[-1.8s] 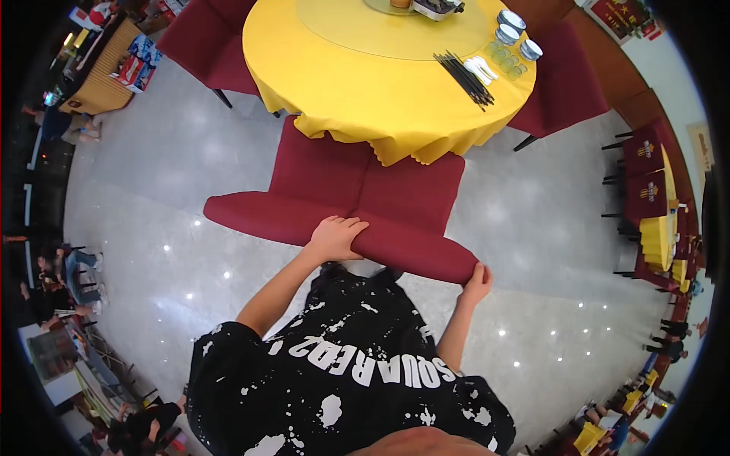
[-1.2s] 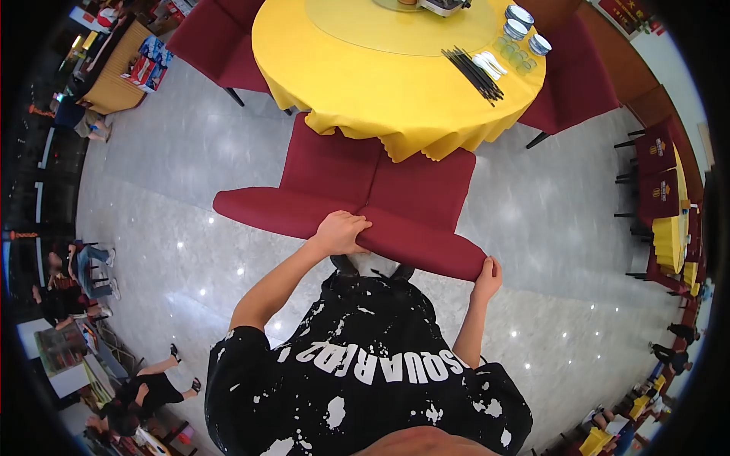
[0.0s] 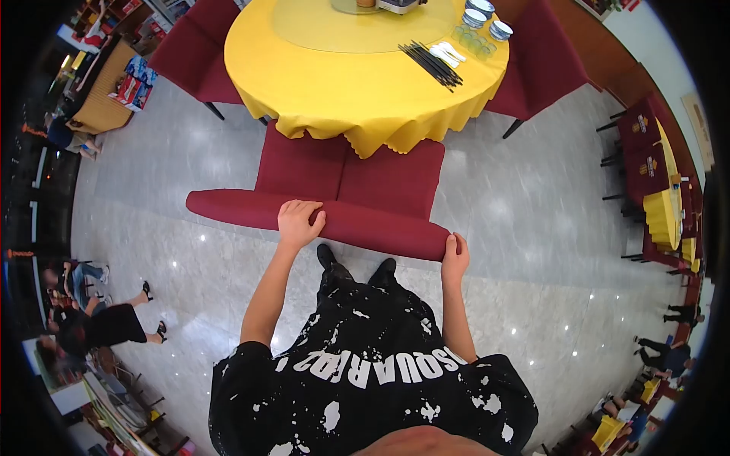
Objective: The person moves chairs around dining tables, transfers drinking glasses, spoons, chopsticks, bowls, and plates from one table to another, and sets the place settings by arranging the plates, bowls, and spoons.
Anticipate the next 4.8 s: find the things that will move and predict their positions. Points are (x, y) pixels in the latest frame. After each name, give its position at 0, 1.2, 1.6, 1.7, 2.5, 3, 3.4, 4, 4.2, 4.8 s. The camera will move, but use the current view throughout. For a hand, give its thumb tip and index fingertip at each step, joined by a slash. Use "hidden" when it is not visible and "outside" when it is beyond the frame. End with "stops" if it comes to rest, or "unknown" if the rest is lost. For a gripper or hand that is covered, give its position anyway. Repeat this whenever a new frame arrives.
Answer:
left hand: (323, 212)/(319, 205) (303, 207)/(299, 203) (363, 216)/(354, 206) (368, 211)/(361, 202) (524, 149)/(519, 153) (503, 143)/(500, 148) (474, 79)/(463, 75) (451, 56)/(435, 53) (453, 56)/(437, 51) (457, 54)/(442, 48)
right hand: (452, 236)/(454, 234) (460, 238)/(456, 232) (501, 242)/(494, 240) (515, 240)/(509, 239) (566, 179)/(563, 182) (544, 107)/(541, 110) (517, 81)/(514, 84) (531, 84)/(529, 85) (524, 77)/(523, 79) (509, 48)/(506, 50)

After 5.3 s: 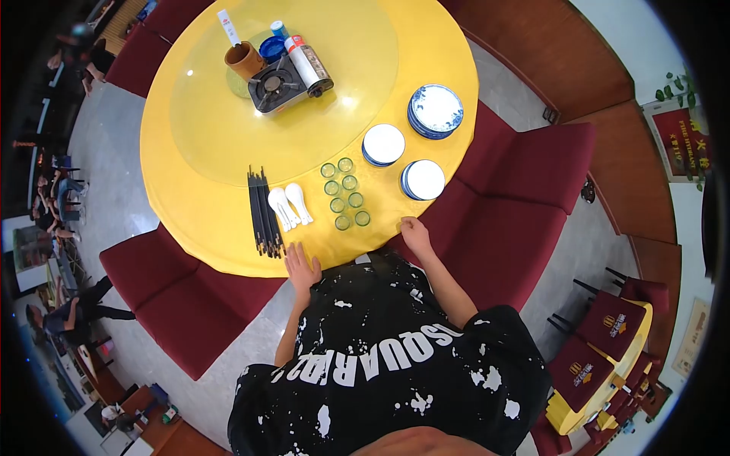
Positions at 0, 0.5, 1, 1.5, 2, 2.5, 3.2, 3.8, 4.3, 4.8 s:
small clear drinking glass: (342, 222) (342, 222) (342, 222) (342, 222) (342, 222) (342, 222) (342, 222) (342, 222) (332, 211) (337, 205)
small clear drinking glass: (362, 218) (362, 218) (362, 218) (362, 218) (362, 218) (362, 218) (362, 218) (361, 219) (365, 206) (354, 200)
left hand: (312, 257)/(296, 242) (325, 265)/(313, 252) (325, 263)/(312, 252) (325, 262)/(312, 252) (324, 261)/(312, 251) (321, 264)/(310, 253) (324, 261)/(312, 252) (352, 226)/(331, 214) (343, 217)/(326, 207) (344, 213)/(324, 199)
right hand: (403, 224)/(405, 219) (434, 208)/(429, 207) (416, 194)/(443, 160) (408, 192)/(426, 155) (451, 129)/(452, 136) (451, 124)/(447, 129) (458, 172)/(457, 165) (365, 231)/(369, 208) (359, 217)/(365, 198) (346, 213)/(351, 192)

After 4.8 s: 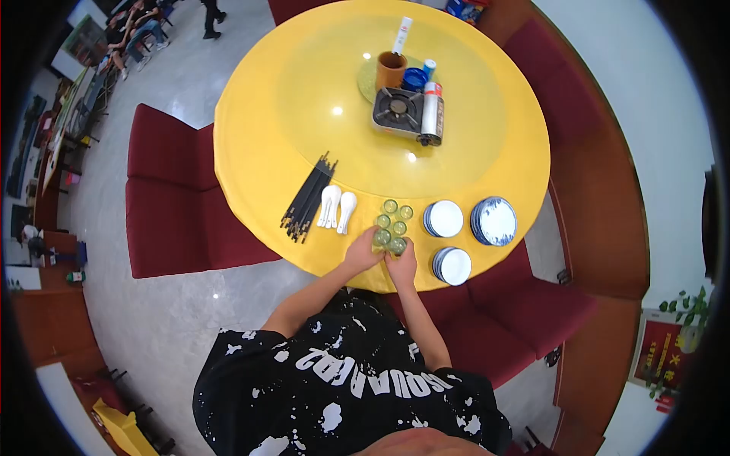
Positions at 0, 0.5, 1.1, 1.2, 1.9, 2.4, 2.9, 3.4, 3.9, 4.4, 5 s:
small clear drinking glass: (381, 238) (376, 242) (305, 281) (283, 297) (192, 393) (164, 409) (154, 427) (134, 436) (141, 455) outside outside
small clear drinking glass: (397, 245) (395, 250) (354, 272) (339, 278) (186, 345) (144, 365) (125, 400) (118, 413) (120, 434) (123, 446) (132, 455)
small clear drinking glass: (379, 242) (372, 245) (304, 285) (291, 298) (193, 389) (163, 407) (153, 426) (133, 435) (139, 453) outside outside
small clear drinking glass: (392, 249) (390, 253) (348, 273) (329, 279) (190, 351) (149, 369) (130, 404) (123, 417) (125, 437) (127, 448) (134, 455)
left hand: (383, 249)/(376, 226) (373, 251)/(371, 231) (316, 292)/(300, 275) (297, 304)/(278, 291) (194, 391)/(187, 393) (161, 405)/(162, 410) (148, 423)/(153, 429) (130, 434)/(134, 438) (137, 452)/outside outside outside
right hand: (386, 250)/(402, 237) (379, 252)/(396, 242) (340, 283)/(352, 267) (326, 291)/(335, 274) (183, 365)/(174, 351) (143, 376)/(135, 369) (126, 410)/(120, 407) (120, 422)/(116, 418) (122, 440)/(119, 438) (125, 452)/(122, 449) outside

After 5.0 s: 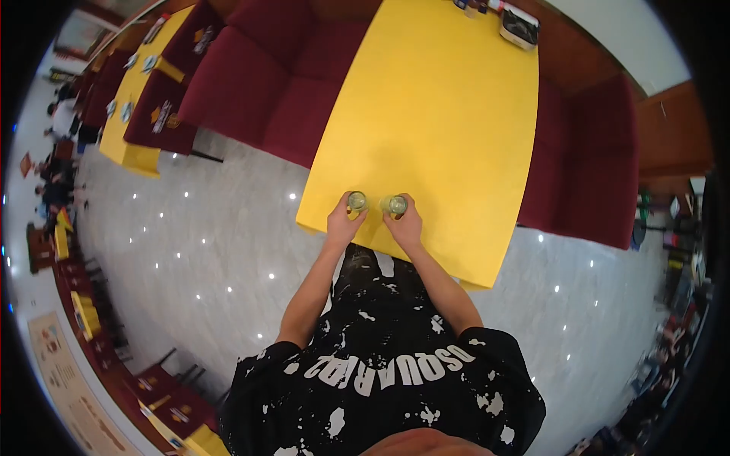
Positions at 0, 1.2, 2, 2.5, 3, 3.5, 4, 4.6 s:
small clear drinking glass: (357, 202) (367, 192) (374, 186) hidden hidden hidden hidden hidden
small clear drinking glass: (398, 205) (385, 193) (391, 191) hidden hidden hidden hidden hidden
small clear drinking glass: (358, 205) (377, 173) (377, 173) hidden hidden hidden hidden hidden
small clear drinking glass: (390, 205) (394, 174) (394, 174) hidden hidden hidden hidden hidden
left hand: (366, 208)/(352, 191) (370, 201)/(361, 172) (355, 216)/(358, 192) (400, 333)/(404, 326) (429, 421)/(429, 420) outside outside outside
right hand: (385, 212)/(400, 197) (376, 199)/(400, 184) (392, 255)/(410, 249) (346, 403)/(345, 401) (332, 427)/(330, 423) (345, 454)/(345, 452) outside outside

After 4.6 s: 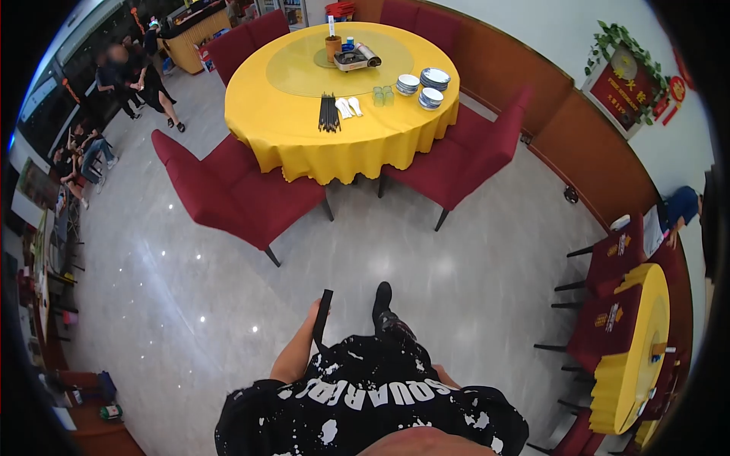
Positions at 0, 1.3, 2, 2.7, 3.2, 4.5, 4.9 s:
bunch of white ceramic spoons: (355, 106) (357, 103) (358, 98) (371, 102) (381, 108) (296, 132) (271, 160)
left hand: (327, 303)/(328, 304) (329, 110)/(333, 118) (337, 116)/(342, 124) (370, 87)/(365, 88) (385, 91)/(378, 84) (307, 127)/(309, 130) (281, 155)/(283, 158)
right hand: (424, 364)/(425, 365) (358, 106)/(362, 110) (357, 102)/(362, 107) (372, 112)/(372, 116) (384, 117)/(384, 120) (333, 113)/(334, 114) (335, 118)/(342, 117)

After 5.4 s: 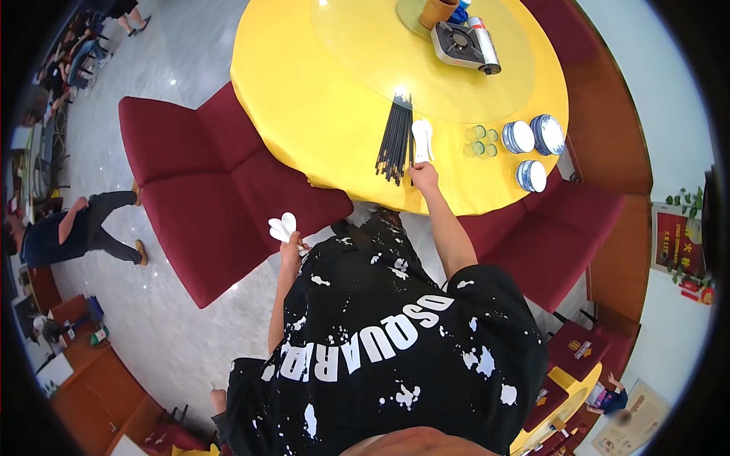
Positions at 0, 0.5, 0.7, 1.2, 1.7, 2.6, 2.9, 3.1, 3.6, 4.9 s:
bunch of white ceramic spoons: (284, 228) (285, 235) (286, 234) (287, 235) (285, 239) (285, 243) (285, 243) (284, 242) (281, 245) (287, 248)
bunch of black chopsticks: (397, 139) (397, 137) (397, 138) (397, 138) (399, 138) (399, 138) (400, 138) (401, 139) (407, 136) (409, 163)
left hand: (297, 231)/(298, 235) (297, 237)/(297, 240) (298, 237)/(299, 240) (299, 238)/(300, 241) (298, 242)/(300, 244) (297, 246)/(299, 249) (298, 246)/(299, 249) (298, 245)/(298, 248) (295, 247)/(297, 249) (300, 250)/(300, 252)
right hand: (408, 170)/(414, 170) (408, 170)/(417, 169) (405, 169)/(417, 169) (401, 169)/(418, 169) (403, 169)/(416, 170) (400, 169)/(420, 166) (399, 169)/(419, 167) (398, 170)/(422, 165) (396, 171)/(420, 165) (403, 203)/(425, 197)

